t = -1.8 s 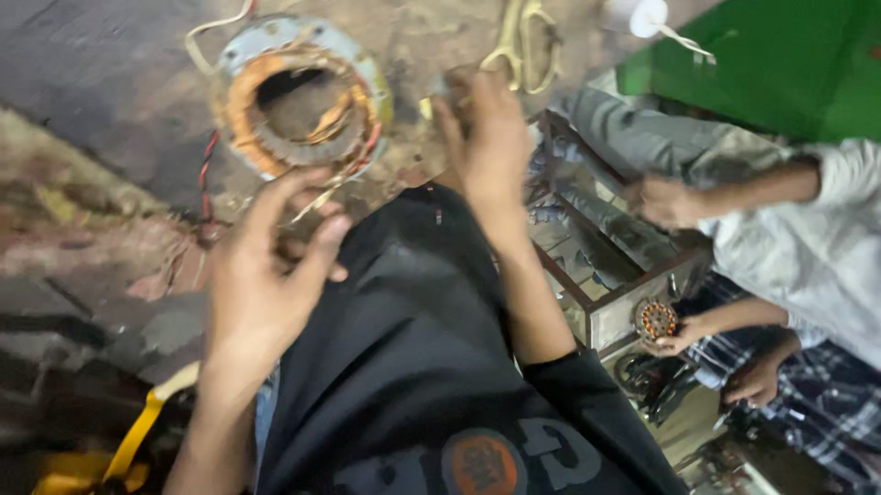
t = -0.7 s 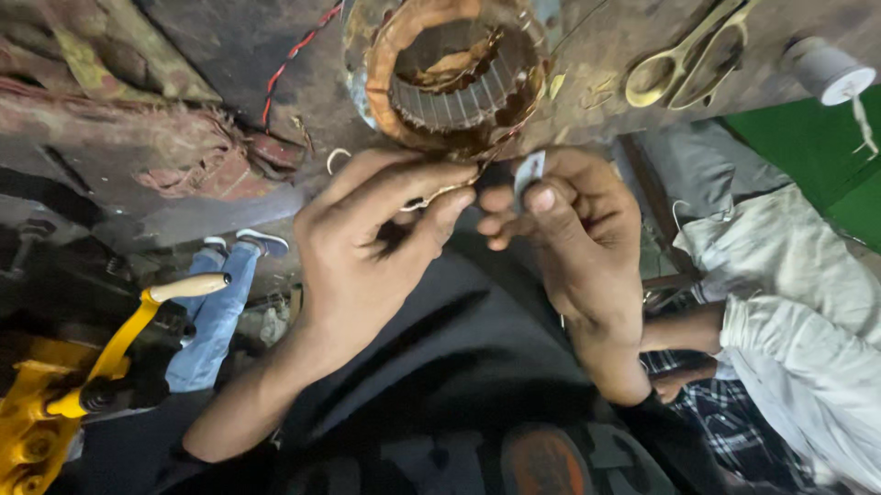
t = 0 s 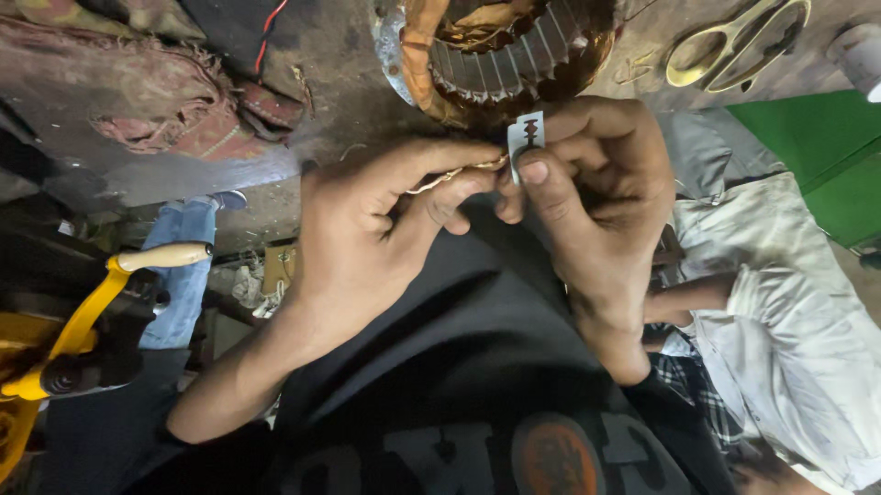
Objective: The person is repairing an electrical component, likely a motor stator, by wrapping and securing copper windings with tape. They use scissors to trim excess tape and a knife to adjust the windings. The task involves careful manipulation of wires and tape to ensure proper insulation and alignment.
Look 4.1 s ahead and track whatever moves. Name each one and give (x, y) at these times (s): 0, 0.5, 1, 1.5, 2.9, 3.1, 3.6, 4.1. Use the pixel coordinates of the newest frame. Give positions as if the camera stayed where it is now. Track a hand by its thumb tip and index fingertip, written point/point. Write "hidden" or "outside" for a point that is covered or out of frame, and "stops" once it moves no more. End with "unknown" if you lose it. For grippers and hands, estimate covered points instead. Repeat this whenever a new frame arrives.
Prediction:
razor blade: (526, 142) (501, 143) (553, 128) hidden hidden hidden (533, 121) (551, 101)
white lead wire: (429, 184) (431, 172) (422, 157) (435, 148) (302, 139) (304, 133) (320, 124) (322, 118)
left hand: (471, 185)/(489, 148) (483, 166)/(482, 152) (469, 170)/(466, 112) (486, 178)/(474, 146) (489, 175)/(471, 153) (492, 162)/(486, 128) (498, 180)/(490, 154) (491, 169)/(494, 150)
right hand: (532, 157)/(556, 135) (517, 160)/(539, 149) (543, 169)/(563, 146) (554, 162)/(572, 150) (571, 149)/(583, 143) (570, 160)/(591, 143) (526, 151)/(559, 154) (519, 143)/(553, 149)

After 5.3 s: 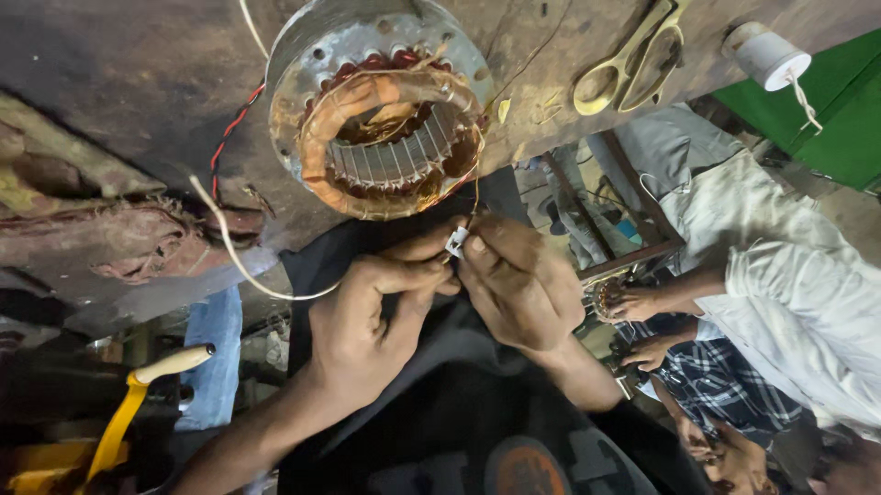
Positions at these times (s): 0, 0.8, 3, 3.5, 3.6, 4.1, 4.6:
razor blade: (457, 242) (683, 264) stops
brass-handled scissors: (650, 37) (650, 37) (650, 37) (650, 37) (650, 37) (650, 37) outside
white lead wire: (268, 292) (455, 359) stops
left hand: (432, 272)/(420, 268) (543, 363)/(539, 349) (164, 332)/(158, 320) (181, 340)/(169, 328) (142, 329)/(130, 317) (79, 344)/(68, 326) outside
right hand: (462, 242)/(486, 252) outside unknown

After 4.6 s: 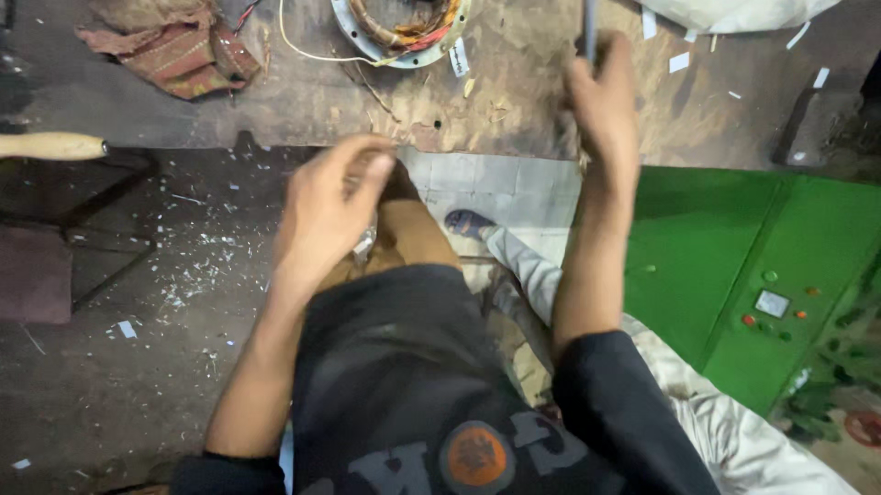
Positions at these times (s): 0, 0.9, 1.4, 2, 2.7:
brass-handled scissors: (588, 55) (577, 115) (594, 101) (577, 231) (654, 180)
white lead wire: (314, 56) (306, 29) (331, 37) (341, 26) (354, 11)
left hand: (386, 157)/(383, 136) (423, 104)/(415, 84) (417, 87)/(398, 61) (409, 48)/(399, 38) (408, 55)/(401, 39)
right hand: (580, 59)/(596, 39) (457, 83)/(461, 62) (529, 17)/(493, 42) (508, 219)/(496, 200) (587, 139)/(543, 142)

